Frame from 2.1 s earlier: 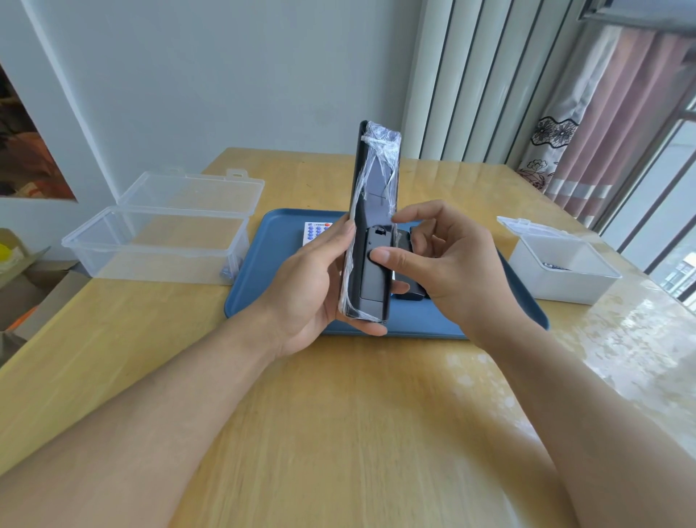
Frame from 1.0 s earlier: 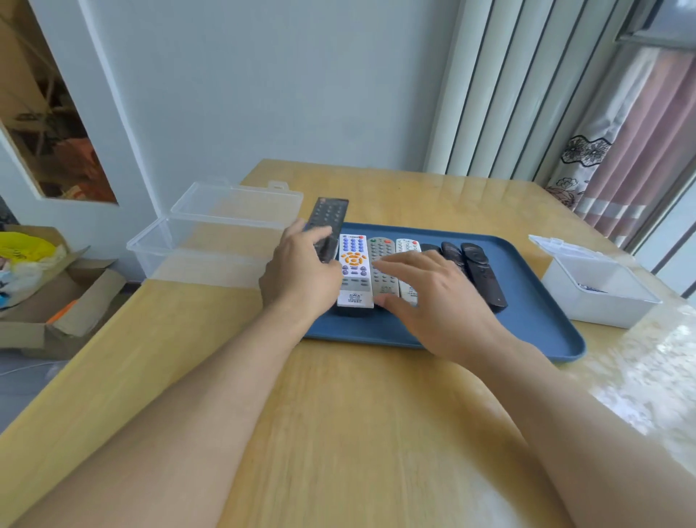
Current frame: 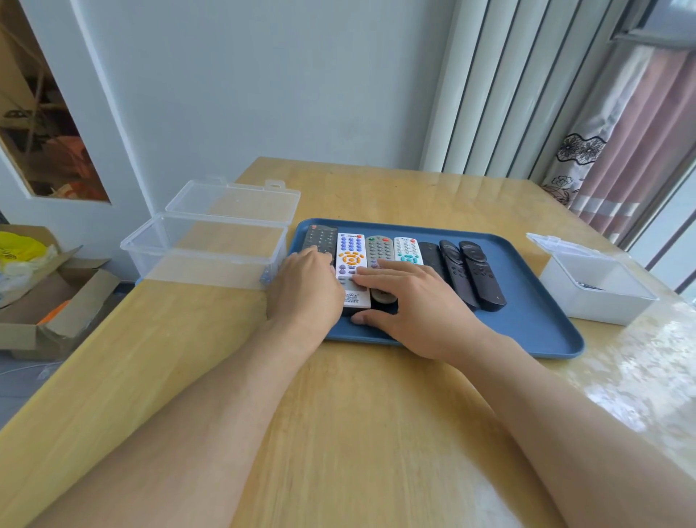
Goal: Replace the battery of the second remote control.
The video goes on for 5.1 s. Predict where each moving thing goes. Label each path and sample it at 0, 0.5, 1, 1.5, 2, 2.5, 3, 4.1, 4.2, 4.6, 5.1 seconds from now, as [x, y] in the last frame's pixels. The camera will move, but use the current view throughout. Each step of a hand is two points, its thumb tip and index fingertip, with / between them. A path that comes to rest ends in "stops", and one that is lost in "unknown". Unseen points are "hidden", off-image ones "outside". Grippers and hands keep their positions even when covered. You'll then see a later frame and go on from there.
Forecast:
black remote in plastic wrap: [316, 244] [319, 266] stops
white-faced remote with black back: [352, 269] [354, 258] [363, 253] [380, 201] [372, 213] [360, 210] [394, 229] [409, 310] [406, 311] [409, 309] [402, 226]
black battery cover: hidden hidden hidden hidden hidden [366, 254] [434, 236] [426, 256] [429, 256] [441, 265] [432, 258]
left hand: [321, 265]/[325, 257] [337, 237]/[338, 270] [343, 229]/[340, 268] [354, 215]/[357, 194] [331, 193]/[382, 225] [321, 197]/[365, 197] [349, 198]/[358, 213] [430, 270]/[427, 288] [432, 269]/[426, 289] [432, 263]/[434, 289] [392, 235]/[396, 223]
right hand: [352, 313]/[351, 267] [357, 287]/[349, 271] [371, 273]/[358, 269] [380, 267]/[374, 260] [372, 287]/[362, 284] [379, 269]/[394, 300] [447, 232]/[436, 243] [440, 232]/[421, 254] [443, 232]/[424, 259] [441, 238]/[426, 246] [436, 241]/[450, 253]

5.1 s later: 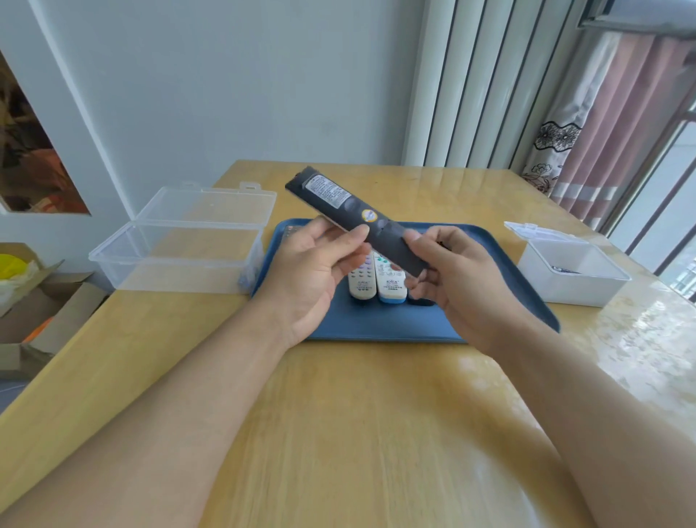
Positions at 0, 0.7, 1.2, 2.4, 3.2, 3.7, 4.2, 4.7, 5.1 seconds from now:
white-faced remote with black back: [361, 220] [350, 219] [327, 208] [355, 225] [371, 232] [359, 228] [361, 233] stops
black battery cover: [402, 251] [360, 278] [383, 293] [400, 324] stops
dark AAA battery: hidden hidden [347, 256] [370, 274] [380, 285] [373, 275] [373, 267] [413, 285] hidden
dark AAA battery: hidden hidden [337, 257] [360, 275] [372, 286] [364, 275] stops
left hand: [364, 230]/[367, 218] [355, 219]/[373, 223] [329, 210]/[347, 210] [352, 225]/[376, 234] [371, 241]/[393, 244] [357, 232]/[378, 233] [358, 234]/[382, 236] [355, 225]/[383, 240] [353, 227]/[381, 247]
right hand: [408, 234]/[423, 246] [352, 296]/[387, 284] [379, 307]/[383, 301] [364, 316]/[360, 250] [368, 314]/[376, 266] [362, 302]/[359, 252] [364, 285]/[373, 257] [390, 267]/[371, 263] [360, 295]/[350, 280]

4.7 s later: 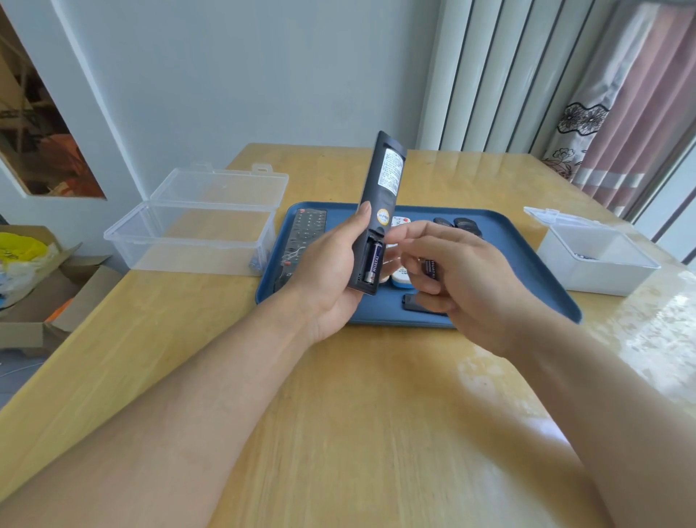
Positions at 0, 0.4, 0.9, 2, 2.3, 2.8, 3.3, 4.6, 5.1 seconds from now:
white-faced remote with black back: [378, 213] [379, 216] [381, 224] [393, 241] [380, 222] [360, 213] [355, 211] [84, 167] [86, 149]
dark AAA battery: [428, 268] hidden hidden hidden [461, 245] [435, 258] [437, 247] [213, 209] [233, 251]
dark AAA battery: [373, 262] [374, 259] [379, 265] [436, 241] [452, 235] [423, 249] [422, 245] [202, 220] [229, 255]
left hand: [369, 205]/[398, 222] [368, 208]/[395, 230] [373, 218]/[395, 234] [387, 229]/[412, 249] [367, 210]/[400, 229] [349, 204]/[378, 221] [342, 202]/[371, 214] [73, 167]/[95, 171] [80, 159]/[112, 172]
right hand: [405, 249]/[386, 245] [374, 277]/[363, 262] [386, 288]/[375, 279] [415, 211]/[409, 225] [454, 198]/[437, 201] [421, 256]/[396, 232] [418, 257]/[400, 232] [212, 225]/[192, 219] [245, 222]/[227, 261]

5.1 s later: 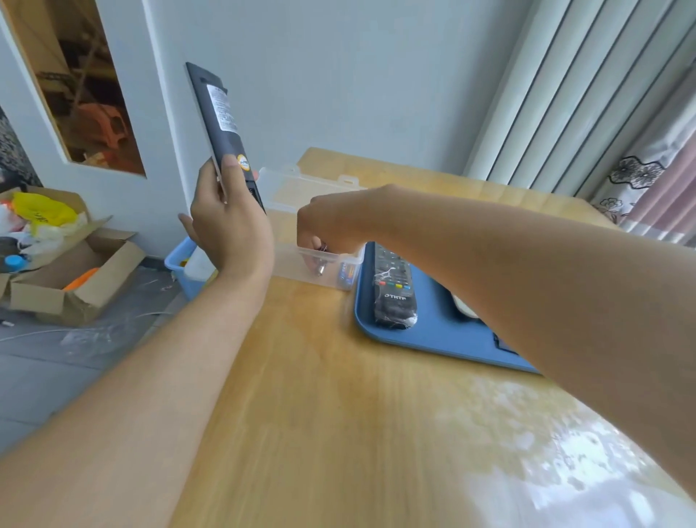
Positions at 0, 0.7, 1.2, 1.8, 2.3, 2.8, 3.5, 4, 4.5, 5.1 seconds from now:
white-faced remote with black back: [228, 147] [249, 155] [377, 151] [628, 285] [620, 292] [609, 291] [598, 283] [597, 281] [588, 276] [555, 262]
left hand: [219, 155]/[247, 172] [235, 158]/[264, 179] [361, 154]/[387, 167] [660, 289]/[622, 255] [644, 300]/[624, 264] [633, 296]/[614, 260] [623, 287]/[598, 252] [622, 283]/[601, 251] [612, 278]/[589, 247] [576, 261]/[563, 241]
right hand: [340, 235]/[316, 270] [382, 233]/[355, 251] [518, 187]/[460, 216] outside [687, 324]/[660, 298] [676, 324]/[647, 321] [672, 315]/[675, 329] [688, 316]/[695, 325] [666, 313]/[655, 323] [674, 250]/[672, 242]

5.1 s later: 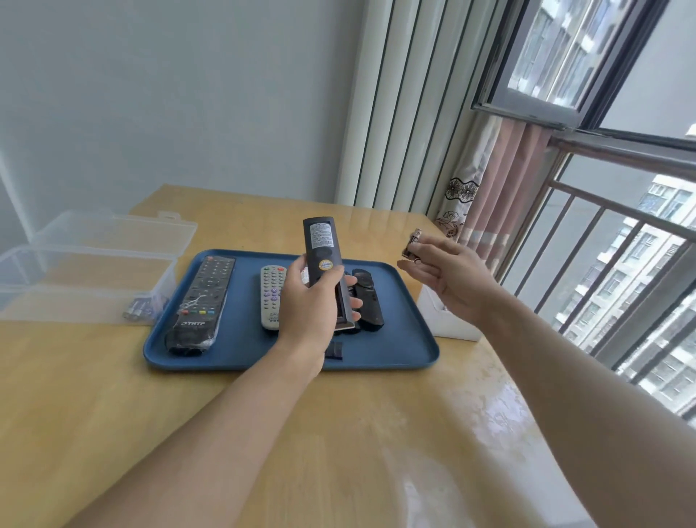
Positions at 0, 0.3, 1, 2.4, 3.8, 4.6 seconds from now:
white-faced remote with black back: [326, 270] [259, 256] [290, 269] [283, 271] [275, 262] [256, 257]
purple and black AAA battery: [412, 243] [348, 251] [311, 281] [284, 308] [286, 304] [272, 290]
purple and black AAA battery: [411, 255] [348, 261] [352, 287] [346, 293] [306, 292] [285, 296]
left hand: [339, 268]/[331, 252] [263, 250]/[268, 242] [287, 274]/[308, 269] [285, 285]/[302, 274] [287, 280]/[291, 265] [284, 283]/[279, 257]
right hand: [413, 250]/[413, 244] [345, 255]/[339, 250] [317, 279]/[327, 271] [342, 267]/[319, 264] [296, 301]/[311, 293] [295, 307]/[293, 293]

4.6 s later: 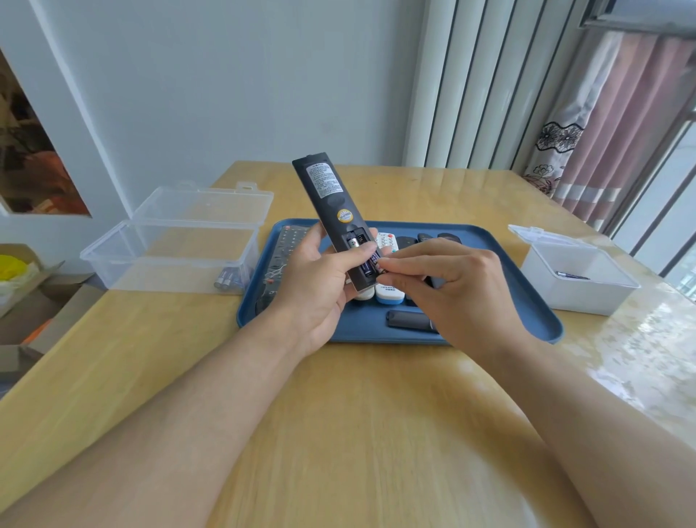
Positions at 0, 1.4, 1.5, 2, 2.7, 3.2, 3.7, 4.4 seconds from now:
white-faced remote with black back: [341, 220] [342, 221] [340, 217] [342, 213] [358, 213] [348, 209] [349, 207] [355, 213]
black battery cover: [411, 320] [411, 320] [414, 322] [402, 286] [383, 272] [369, 255] [367, 253] [360, 262]
purple and black AAA battery: [360, 257] [356, 256] [353, 253] [354, 257] [366, 243] hidden hidden hidden
purple and black AAA battery: [377, 262] [364, 254] [362, 250] [362, 254] [375, 239] hidden hidden hidden
left hand: [374, 248]/[365, 220] [358, 234]/[363, 224] [354, 230]/[357, 221] [339, 212]/[357, 215] [379, 243]/[374, 216] [363, 231]/[369, 209] [377, 240]/[373, 212] [336, 215]/[377, 229]
right hand: [389, 274]/[386, 259] [391, 284]/[406, 287] [395, 308]/[410, 307] [399, 294]/[422, 294] [381, 260]/[398, 275] [378, 271]/[394, 278] [371, 273]/[393, 285] [355, 293]/[386, 208]

